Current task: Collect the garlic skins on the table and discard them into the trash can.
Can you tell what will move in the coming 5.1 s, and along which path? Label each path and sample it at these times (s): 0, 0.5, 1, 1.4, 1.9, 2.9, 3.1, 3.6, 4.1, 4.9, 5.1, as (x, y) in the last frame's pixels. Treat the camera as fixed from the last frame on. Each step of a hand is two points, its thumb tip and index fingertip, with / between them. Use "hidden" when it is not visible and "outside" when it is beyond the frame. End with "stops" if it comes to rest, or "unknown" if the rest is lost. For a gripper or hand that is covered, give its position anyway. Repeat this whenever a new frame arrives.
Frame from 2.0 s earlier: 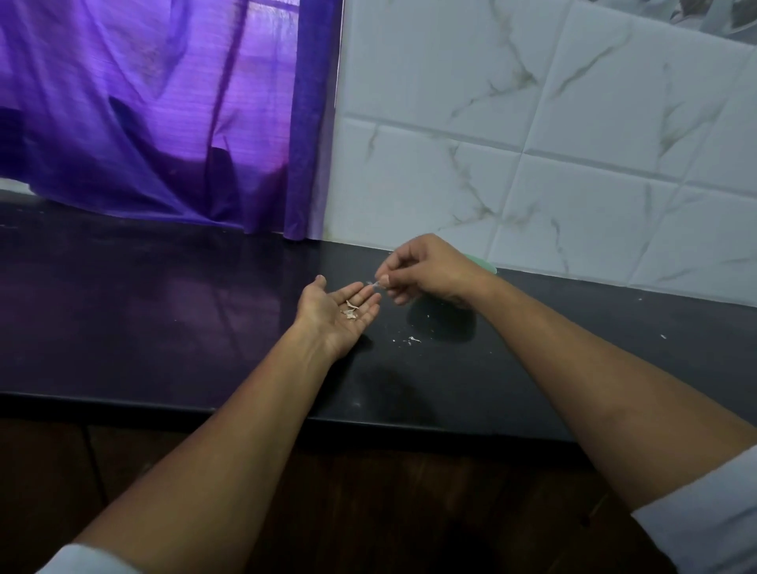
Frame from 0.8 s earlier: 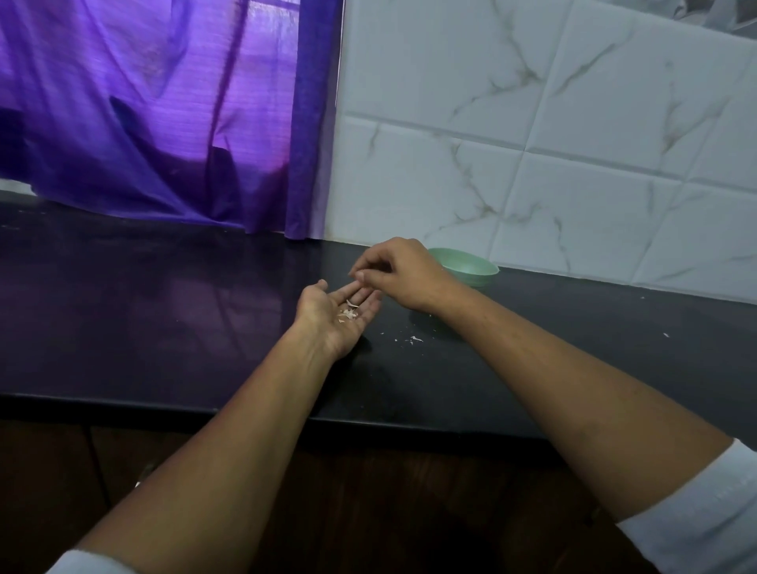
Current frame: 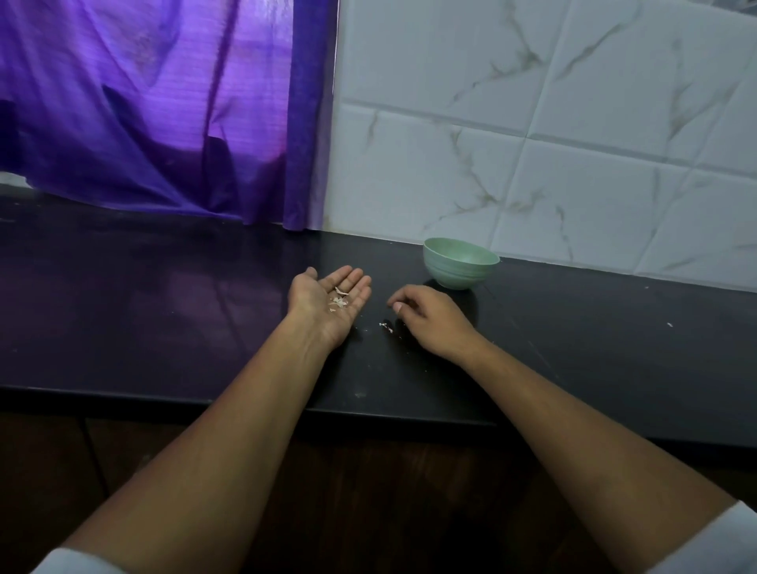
white garlic skin scraps: (338, 303) (339, 302) (339, 303) (340, 303) (341, 305) (339, 302) (331, 299) (316, 295) (323, 296) stops
left hand: (315, 272)/(357, 273) (317, 272)/(358, 273) (316, 273)/(357, 273) (317, 272)/(359, 273) (317, 273)/(363, 272) (315, 273)/(357, 272) (305, 270)/(348, 266) (287, 268)/(327, 258) (292, 267)/(335, 259) (296, 268)/(340, 263) (296, 268)/(341, 263)
right hand: (397, 310)/(390, 309) (415, 323)/(391, 318) (387, 325)/(391, 328) (391, 327)/(398, 337) (356, 269)/(346, 267) (444, 313)/(440, 303) (398, 316)/(405, 302) (362, 313)/(382, 298) (406, 318)/(378, 321) (422, 323)/(415, 309) (406, 316)/(407, 308)

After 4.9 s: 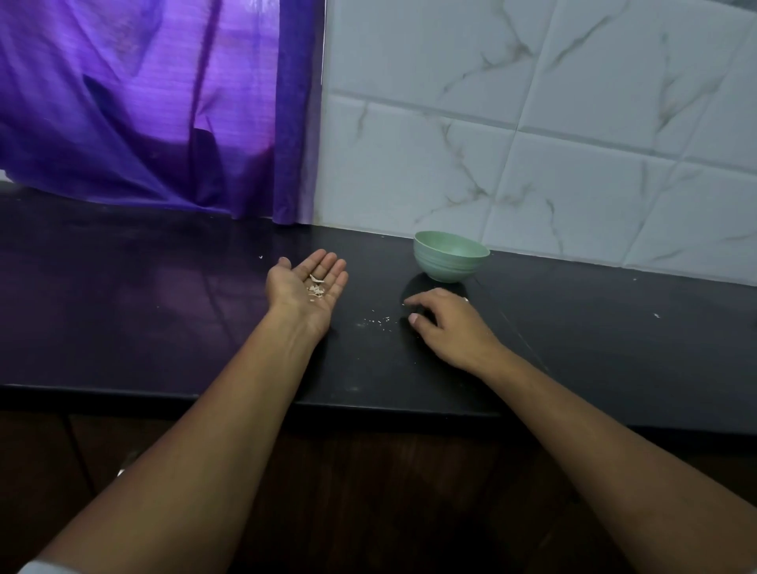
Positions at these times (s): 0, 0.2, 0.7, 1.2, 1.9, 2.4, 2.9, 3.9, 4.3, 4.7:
right hand: (411, 315)/(405, 301) (396, 309)/(397, 301) (364, 307)/(382, 300) (386, 323)/(383, 317) (390, 320)/(369, 311) (391, 324)/(364, 317) (379, 330)/(361, 321) (359, 338)/(346, 320) (364, 334)/(355, 319) (391, 326)/(387, 334)

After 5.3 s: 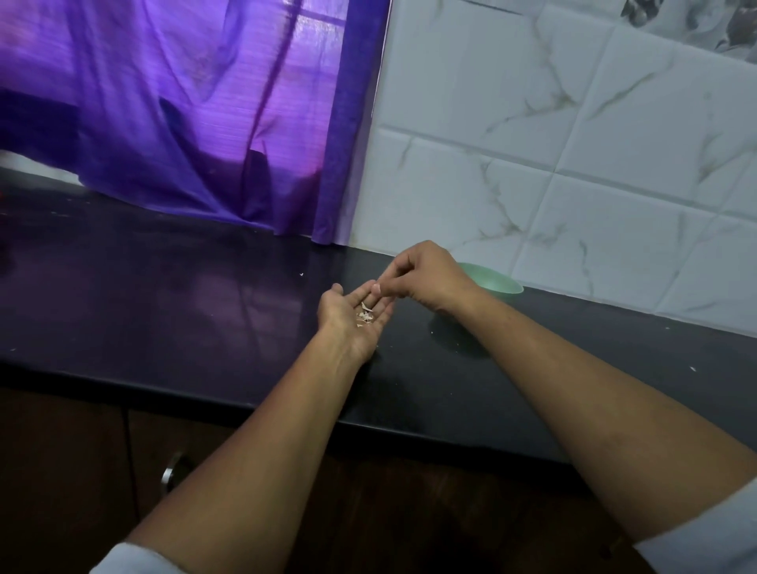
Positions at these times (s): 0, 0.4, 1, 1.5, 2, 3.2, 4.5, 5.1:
white garlic skin scraps: (364, 317) (366, 317) (533, 375) outside hidden hidden hidden hidden
left hand: (339, 288)/(380, 287) (344, 289)/(386, 288) (516, 336)/(561, 342) outside outside outside (538, 306)/(544, 305) (437, 252)/(433, 255)
right hand: (381, 290)/(383, 292) (380, 290)/(389, 294) (563, 324)/(582, 338) outside outside outside (590, 315)/(573, 343) (506, 264)/(499, 275)

